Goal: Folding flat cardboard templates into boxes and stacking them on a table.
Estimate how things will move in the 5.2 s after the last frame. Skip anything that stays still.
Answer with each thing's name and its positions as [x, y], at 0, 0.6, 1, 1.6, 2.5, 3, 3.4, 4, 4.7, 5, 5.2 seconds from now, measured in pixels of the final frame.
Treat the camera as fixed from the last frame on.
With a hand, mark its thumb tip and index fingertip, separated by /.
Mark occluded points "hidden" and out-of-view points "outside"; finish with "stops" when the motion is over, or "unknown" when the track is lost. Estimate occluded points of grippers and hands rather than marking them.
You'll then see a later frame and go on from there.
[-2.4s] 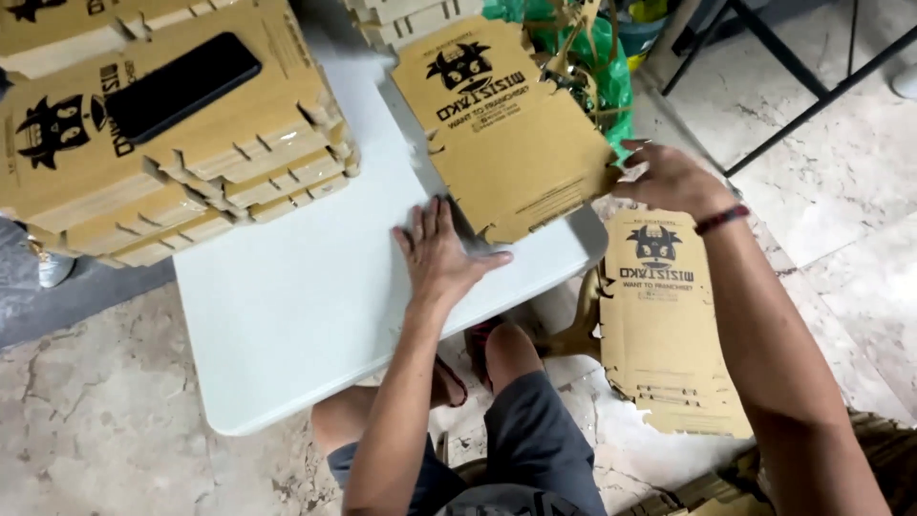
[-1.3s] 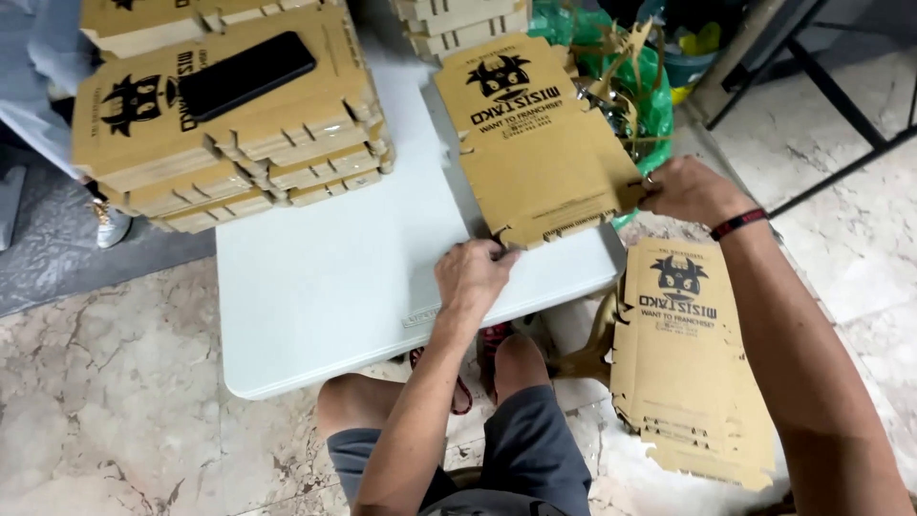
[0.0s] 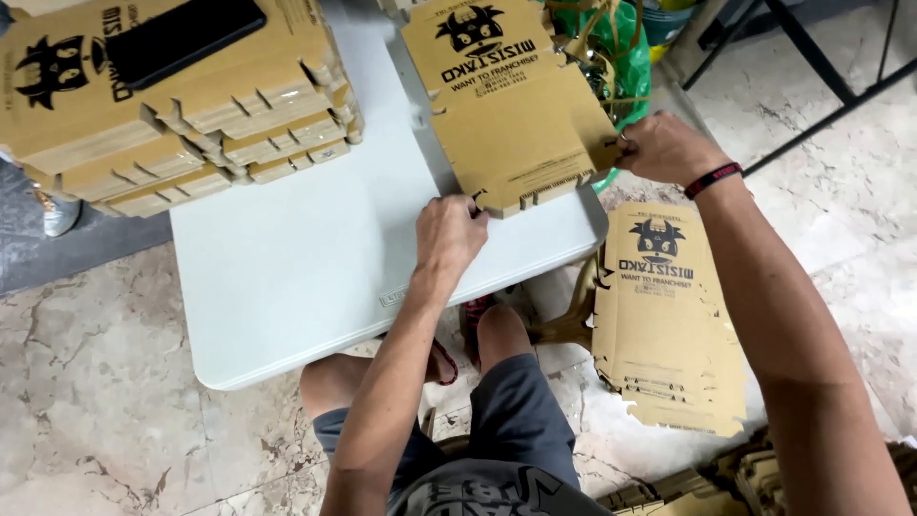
bundle of flat printed cardboard templates: [666, 315] [666, 315] [666, 315] [660, 322] [627, 378] [513, 493] outside outside [479, 513] [480, 509] [479, 480]
left hand: [484, 215]/[478, 220] [470, 245]/[459, 240] [597, 370]/[578, 338] [610, 336]/[574, 305] [627, 393]/[605, 334] [427, 502]/[478, 454] outside/[441, 505] outside outside/[312, 478] outside/[360, 514] [382, 496]/[362, 473]
right hand: [613, 166]/[630, 160] [656, 201]/[674, 197] [741, 354]/[770, 372] [692, 370]/[697, 382] [635, 431]/[626, 416] outside outside/[590, 445] outside/[608, 484] [622, 474]/[608, 476] [657, 470]/[618, 469] [653, 460]/[606, 440]

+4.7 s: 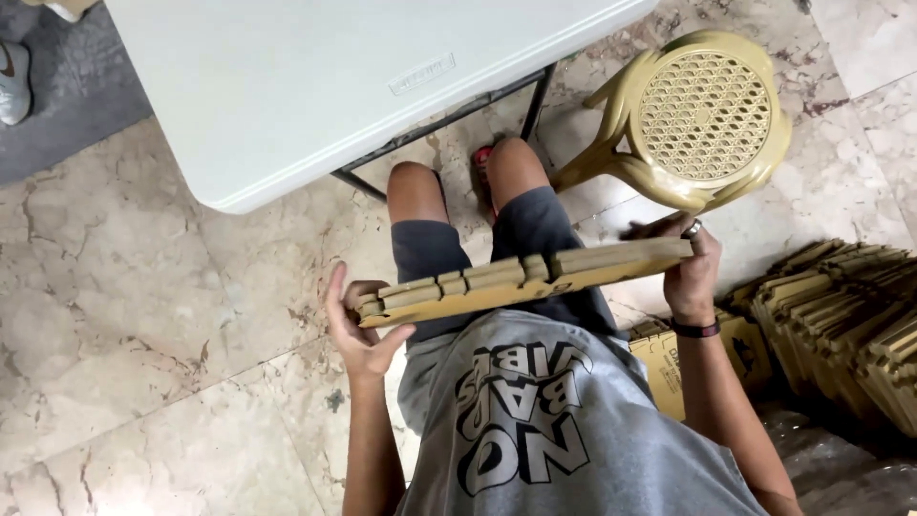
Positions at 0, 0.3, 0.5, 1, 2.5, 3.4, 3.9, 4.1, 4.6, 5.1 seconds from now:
bundle of flat printed cardboard templates: [519, 281] [517, 281] [514, 254] [518, 232] [498, 247] [435, 268] [454, 283] [459, 294] [469, 315] [462, 294]
left hand: [415, 325]/[338, 264] [423, 309]/[394, 296] [415, 278]/[391, 260] [424, 267]/[396, 240] [467, 264]/[443, 285] [354, 293]/[346, 287] [348, 300]/[297, 270] [408, 182]/[415, 187] [408, 213]/[421, 225] [386, 228]/[394, 272]
right hand: [671, 232]/[651, 247] [711, 222]/[661, 241] [710, 207]/[650, 210] [641, 222]/[648, 185] [571, 210]/[603, 216] [452, 194]/[495, 186] [446, 214]/[492, 194] [403, 249]/[458, 213] [409, 283]/[450, 250] [496, 119]/[483, 149]

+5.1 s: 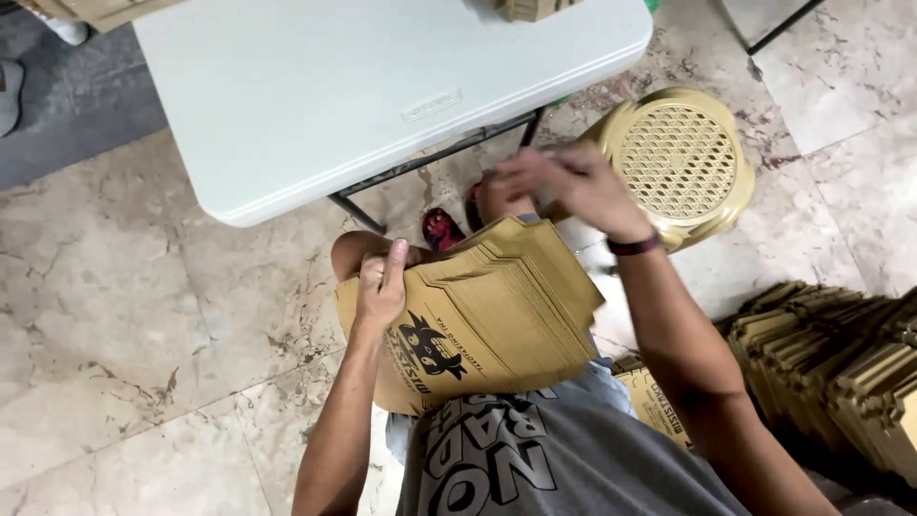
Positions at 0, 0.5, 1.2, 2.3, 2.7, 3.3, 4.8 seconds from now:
bundle of flat printed cardboard templates: [473, 315] [474, 324] [477, 321] [460, 330] [459, 329] [446, 333] [441, 330]
left hand: [398, 251]/[402, 295] [368, 263]/[389, 309] [354, 287]/[374, 325] [364, 284]/[382, 322] [363, 285]/[379, 325] [362, 283]/[378, 322] [370, 278]/[388, 315]
right hand: [517, 154]/[501, 180] [550, 316]/[536, 312] [541, 313]/[512, 264] [523, 301]/[492, 275] [526, 301]/[494, 273] [520, 332]/[490, 301] [498, 344]/[483, 276]

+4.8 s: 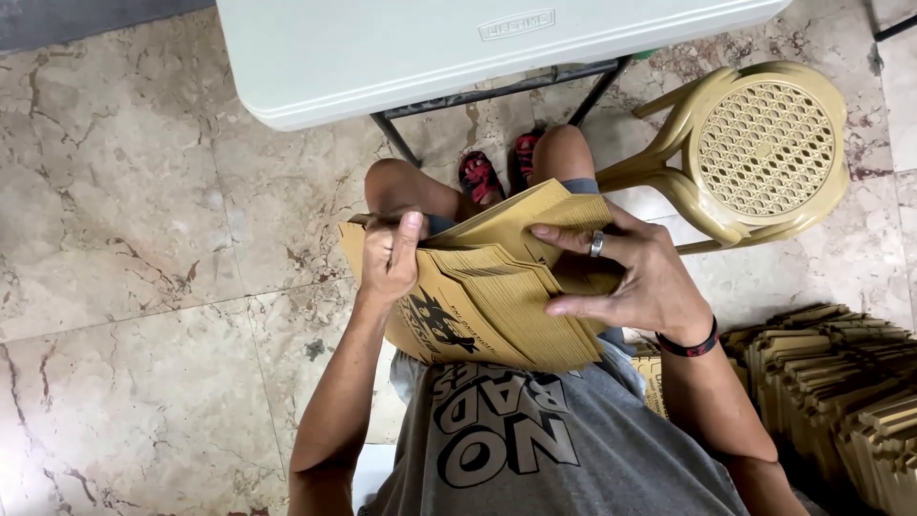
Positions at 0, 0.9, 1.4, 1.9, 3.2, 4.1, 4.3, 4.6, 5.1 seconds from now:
right hand: [545, 316]/[543, 239] [542, 272]/[514, 235] [536, 322]/[520, 237] [542, 312]/[518, 234] [536, 316]/[510, 249] [525, 319]/[504, 249] [528, 311]/[507, 247] [526, 268]/[492, 251] [515, 323]/[499, 256]

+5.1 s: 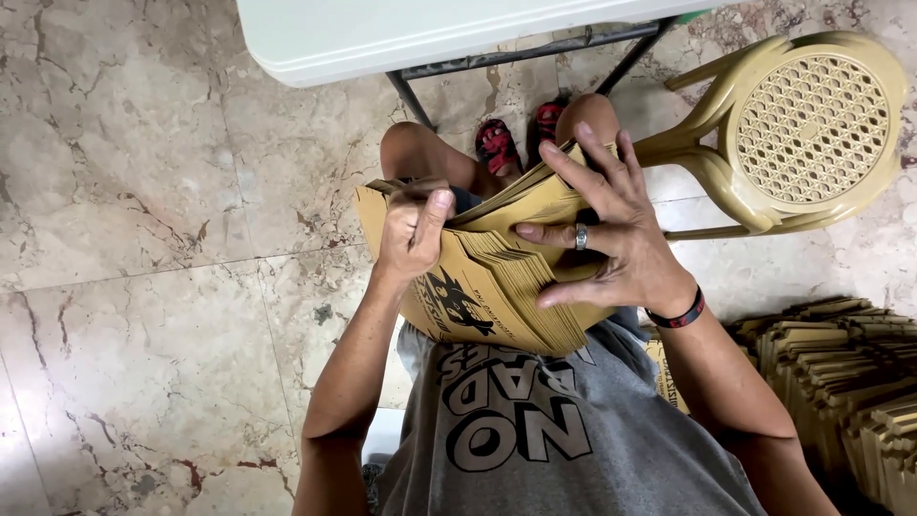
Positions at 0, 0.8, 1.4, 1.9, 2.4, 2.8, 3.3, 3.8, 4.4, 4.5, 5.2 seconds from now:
bundle of flat printed cardboard templates: [490, 262] [485, 267] [487, 265] [484, 265] [484, 264] [486, 261] [485, 260] [488, 259] [541, 239] [534, 244] [611, 242]
left hand: [443, 195]/[433, 237] [452, 192]/[430, 239] [449, 195]/[433, 238] [451, 192]/[430, 237] [452, 199]/[432, 244] [452, 199]/[435, 244] [453, 195]/[435, 242] [457, 192]/[436, 237] [547, 136]/[524, 168] [585, 142]/[547, 169] [693, 164]/[634, 181]
right hand: [533, 306]/[520, 234] [533, 315]/[516, 231] [535, 291]/[519, 231] [526, 300]/[511, 234] [517, 293]/[513, 233] [517, 269]/[516, 237] [524, 260]/[504, 244] [515, 283]/[514, 246] [599, 228]/[606, 199] [620, 215]/[629, 191] [844, 423]/[846, 425]

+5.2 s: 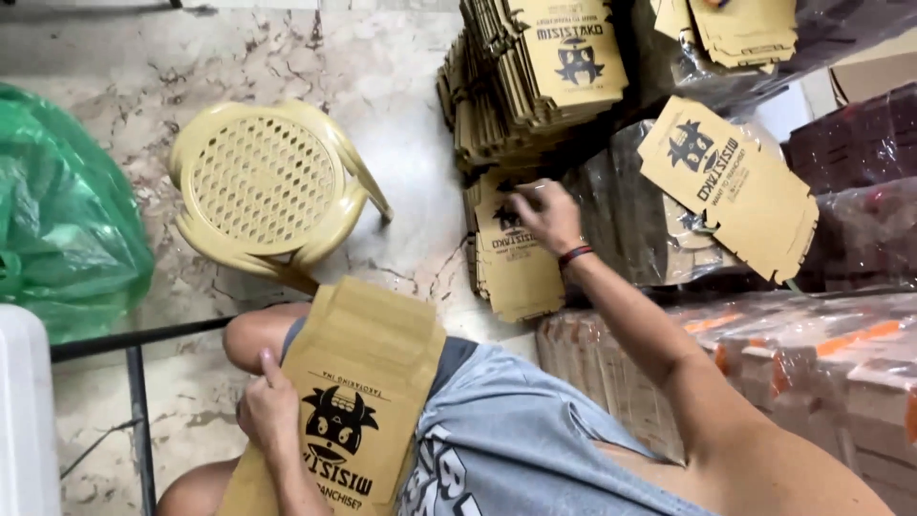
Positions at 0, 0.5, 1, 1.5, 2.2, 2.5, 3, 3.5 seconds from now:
bundle of flat printed cardboard templates: [344, 409] [334, 411] [330, 424] [336, 412] [322, 419] [327, 450] [325, 339] outside
single flat printed cardboard template: [570, 46] [570, 46] [562, 29] [565, 30] [457, 189] [374, 312] outside outside
left hand: [262, 352]/[285, 383] [262, 352]/[298, 389] [262, 347]/[294, 385] [262, 341]/[296, 381] [256, 346]/[276, 371] [233, 369]/[235, 368] [256, 424]/[247, 411] outside
right hand: [514, 196]/[518, 191] [554, 108]/[559, 87] [557, 106]/[559, 88] [556, 94]/[560, 93] outside unknown

